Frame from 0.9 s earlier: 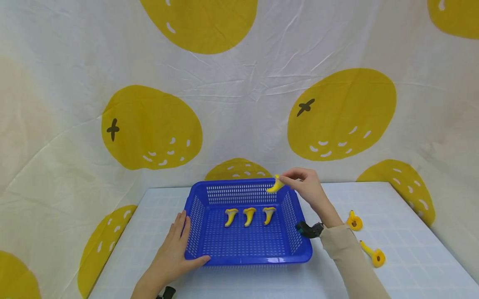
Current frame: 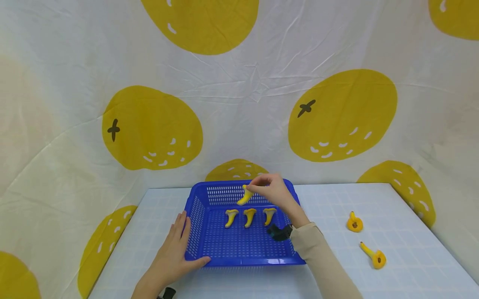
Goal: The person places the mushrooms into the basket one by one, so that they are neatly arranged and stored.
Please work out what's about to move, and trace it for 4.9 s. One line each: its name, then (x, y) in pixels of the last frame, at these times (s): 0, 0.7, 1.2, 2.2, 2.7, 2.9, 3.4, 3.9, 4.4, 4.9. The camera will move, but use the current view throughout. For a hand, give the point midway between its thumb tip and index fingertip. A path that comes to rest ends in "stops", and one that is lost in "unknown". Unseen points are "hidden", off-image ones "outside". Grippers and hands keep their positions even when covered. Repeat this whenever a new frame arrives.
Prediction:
yellow chanterelle mushroom: (246, 196) (233, 213) (232, 224) (230, 236) stops
right hand: (248, 190) (231, 209) (228, 220) (226, 232) (226, 234) (226, 234) (230, 237) stops

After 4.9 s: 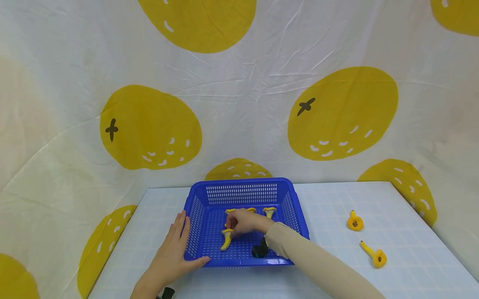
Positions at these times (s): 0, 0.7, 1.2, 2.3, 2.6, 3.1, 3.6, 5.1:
right hand: (228, 237) (228, 237) (229, 237) (227, 215) (230, 207) (243, 208) (276, 210) (385, 250)

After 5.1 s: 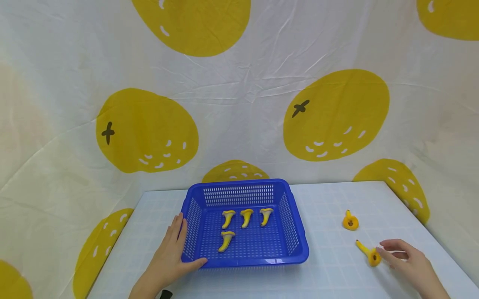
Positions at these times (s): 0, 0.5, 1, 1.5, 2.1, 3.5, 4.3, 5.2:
yellow chanterelle mushroom: (369, 253) (370, 253) (370, 253) (368, 250) (366, 250) (350, 231) (339, 219) (316, 207)
right hand: (380, 248) (376, 261) (373, 260) (375, 257) (373, 252) (359, 229) (346, 216) (324, 202)

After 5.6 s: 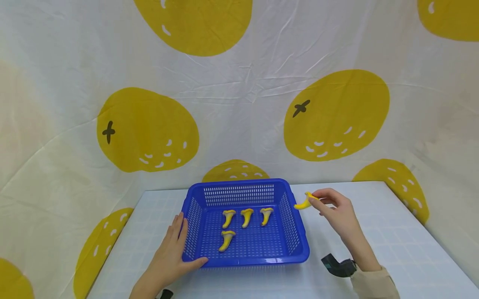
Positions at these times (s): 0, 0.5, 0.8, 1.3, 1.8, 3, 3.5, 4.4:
yellow chanterelle mushroom: (305, 203) (294, 198) (287, 196) (270, 194) (259, 200) (247, 227) (248, 235) (248, 237)
right hand: (311, 197) (297, 191) (287, 188) (268, 188) (254, 195) (243, 222) (243, 232) (245, 235)

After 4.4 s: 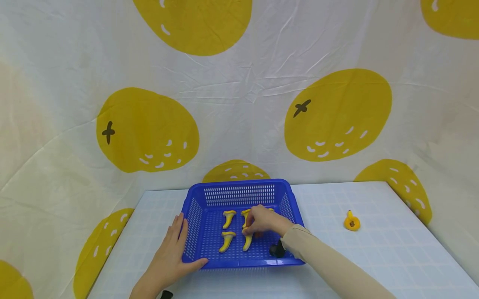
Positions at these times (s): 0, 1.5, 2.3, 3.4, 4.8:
right hand: (245, 236) (247, 240) (240, 227) (258, 194) (351, 207)

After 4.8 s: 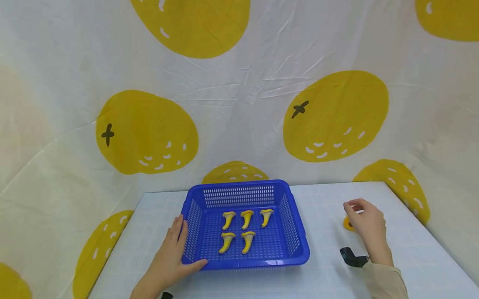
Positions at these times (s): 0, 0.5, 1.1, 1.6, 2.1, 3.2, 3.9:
yellow chanterelle mushroom: (347, 223) (347, 223) (351, 218) (352, 219) (352, 217) (343, 199) (329, 197)
right hand: (350, 207) (352, 216) (352, 223) (352, 222) (353, 219) (347, 198) (334, 196)

